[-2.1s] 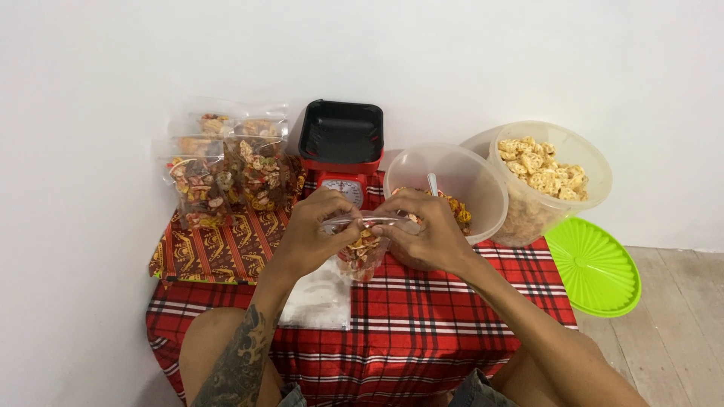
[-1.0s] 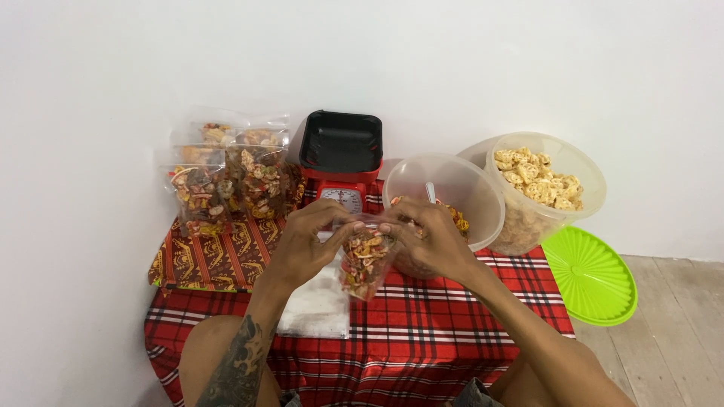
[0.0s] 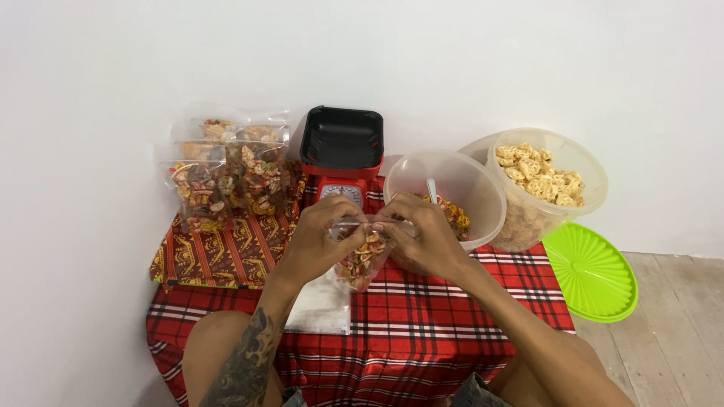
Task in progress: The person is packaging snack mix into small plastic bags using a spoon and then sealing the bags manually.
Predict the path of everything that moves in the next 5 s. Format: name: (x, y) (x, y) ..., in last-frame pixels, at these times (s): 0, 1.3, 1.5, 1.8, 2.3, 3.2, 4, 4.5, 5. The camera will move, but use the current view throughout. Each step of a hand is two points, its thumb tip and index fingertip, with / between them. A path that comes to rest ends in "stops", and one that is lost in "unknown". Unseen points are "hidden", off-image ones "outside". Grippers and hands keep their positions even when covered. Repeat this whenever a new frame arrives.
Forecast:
clear zip bag of snack mix: (361, 253) (369, 246) (361, 248) (347, 243) (347, 254) (354, 250) (362, 239) (365, 235) (355, 215)
left hand: (370, 226)/(365, 225) (371, 225)/(366, 216) (367, 225)/(360, 220) (350, 225)/(344, 223) (347, 230)/(347, 222) (355, 211)/(351, 214) (335, 213)/(334, 220) (342, 213)/(344, 217) (347, 217)/(340, 222)
right hand: (376, 229)/(377, 226) (387, 221)/(386, 217) (378, 221)/(376, 219) (369, 227)/(366, 220) (369, 223)/(370, 219) (376, 208)/(379, 213) (393, 201)/(398, 211) (396, 209)/(394, 198) (334, 267)/(367, 204)

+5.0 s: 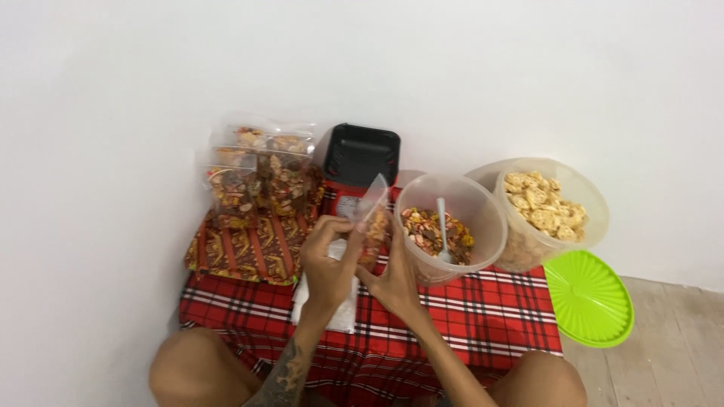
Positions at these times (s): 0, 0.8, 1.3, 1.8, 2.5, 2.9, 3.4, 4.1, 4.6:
clear zip bag of snack mix: (373, 224) (291, 204) (286, 196) (285, 194) (290, 201) stops
plastic tub of colorful snack mix: (449, 227) (449, 227) (449, 227) (449, 227) (449, 227) (449, 227) (449, 227) (458, 230) (462, 208)
left hand: (366, 226)/(360, 230) (267, 204)/(264, 190) (276, 213)/(254, 190) (275, 213)/(252, 192) (260, 207)/(271, 204) (333, 253)/(327, 237) (353, 270)/(345, 252) (456, 284)/(410, 232) (458, 259)/(416, 207)
right hand: (352, 268)/(386, 214) (293, 226)/(303, 200) (284, 221)/(294, 204) (283, 217)/(296, 199) (326, 219)/(323, 204) (362, 242)/(357, 228) (364, 257)/(363, 235) (509, 258)/(493, 244) (519, 232)/(503, 222)

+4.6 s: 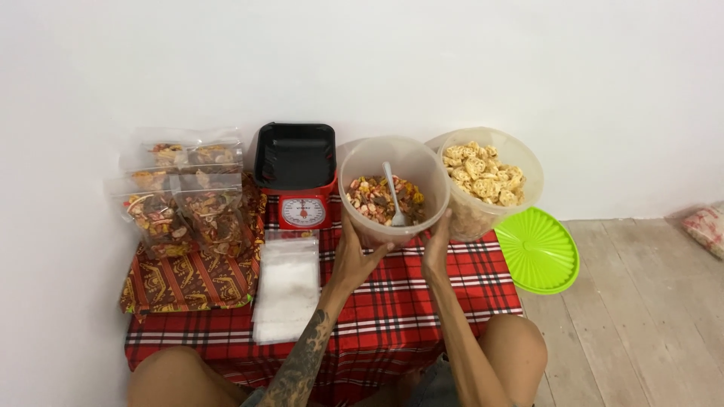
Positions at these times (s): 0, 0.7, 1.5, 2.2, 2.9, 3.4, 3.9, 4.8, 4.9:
plastic tub of colorful snack mix: (394, 193) (383, 184) (378, 179) stops
plastic tub of pale wheel crackers: (486, 183) (486, 183) (487, 185) (497, 229) (468, 256) (456, 257) (451, 262) (446, 253) (446, 253)
left hand: (398, 245)/(348, 199) (385, 236)/(338, 197) (483, 230)/(441, 181) (486, 287)/(451, 221) (455, 321)/(417, 248) (446, 327)/(407, 255) (429, 343)/(392, 266) (274, 254)/(264, 241) (275, 254)/(261, 240)
right hand: (451, 207)/(438, 198) (432, 196)/(427, 186) (555, 192)/(534, 188) (550, 250)/(543, 237) (525, 280)/(514, 264) (522, 283)/(512, 266) (511, 293)/(502, 274) (299, 249)/(306, 233) (301, 248)/(306, 235)

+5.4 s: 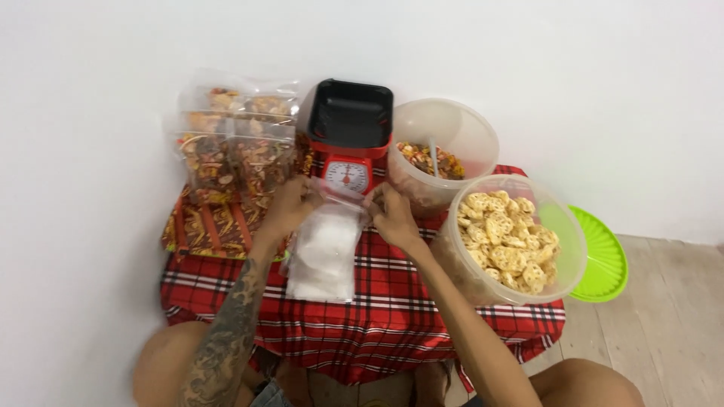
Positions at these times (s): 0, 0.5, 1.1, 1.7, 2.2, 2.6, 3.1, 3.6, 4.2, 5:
empty clear zip bag: (328, 232) (333, 232) (338, 234) (354, 231) (368, 223) (364, 220) (368, 226) (380, 222) (398, 200) (379, 192)
metal spoon: (434, 158) (434, 158) (424, 152) (445, 144) (536, 150) (562, 169) (534, 211) (549, 214) stops
left hand: (322, 198)/(320, 192) (333, 194)/(329, 197) (346, 191)/(347, 194) (359, 191)/(358, 194) (370, 180)/(374, 176) (363, 180)/(368, 178) (372, 185)/(378, 183) (386, 182)/(394, 175) (415, 192)/(406, 183) (406, 211)/(405, 213)
right hand: (367, 204)/(367, 203) (430, 140)/(432, 143) (426, 158)/(424, 157) (454, 120)/(453, 122) (581, 126)/(539, 133) (584, 134)/(560, 149) (545, 193)/(551, 189) (518, 177)/(498, 172) (419, 192)/(417, 193) (410, 194)/(409, 189)

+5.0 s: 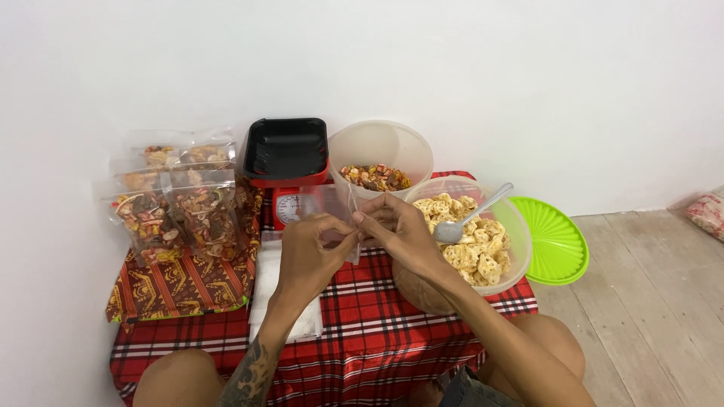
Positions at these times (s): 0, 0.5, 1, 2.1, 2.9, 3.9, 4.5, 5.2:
empty clear zip bag: (330, 220) (342, 233) (343, 242) (340, 245) (350, 232) (350, 234) (379, 229) (380, 229)
metal spoon: (473, 214) (473, 214) (473, 214) (473, 214) (473, 214) (473, 214) (473, 214) (493, 207)
left hand: (357, 235)/(357, 237) (355, 239)/(343, 244) (365, 281)/(353, 191) (358, 285)/(357, 198) (313, 286)/(305, 197) (373, 261)/(354, 195) (405, 264)/(398, 180) (410, 262)/(398, 181)
right hand: (358, 217)/(359, 212) (363, 229)/(363, 211) (362, 243)/(357, 236) (354, 253)/(352, 232) (398, 249)/(385, 195) (392, 215)/(391, 203) (499, 183)/(515, 170) (489, 181)/(478, 182)

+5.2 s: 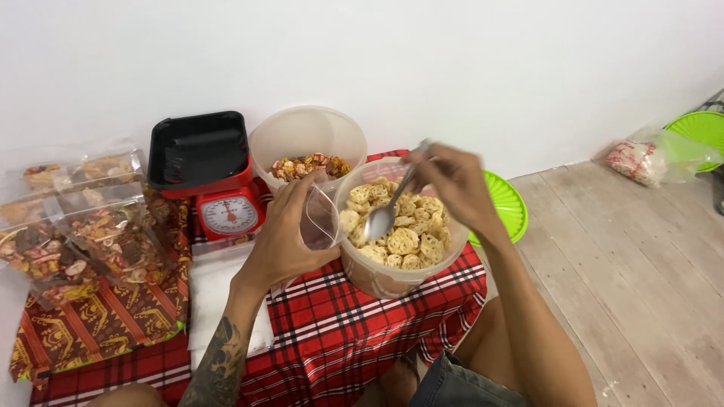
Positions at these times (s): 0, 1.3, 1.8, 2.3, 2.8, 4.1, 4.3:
metal spoon: (397, 193) (407, 169) (401, 170) (404, 163) (417, 157) (356, 170) (398, 156)
left hand: (348, 255)/(322, 172) (341, 255)/(314, 177) (339, 250)/(310, 176) (337, 248)/(308, 176) (338, 248)/(307, 176) (324, 252)/(306, 171) (325, 252)/(309, 173)
right hand: (413, 160)/(404, 163) (430, 140)/(423, 145) (422, 148)/(414, 153) (423, 148)/(415, 152) (451, 134)/(441, 140) (402, 139)/(392, 139) (436, 128)/(427, 132)

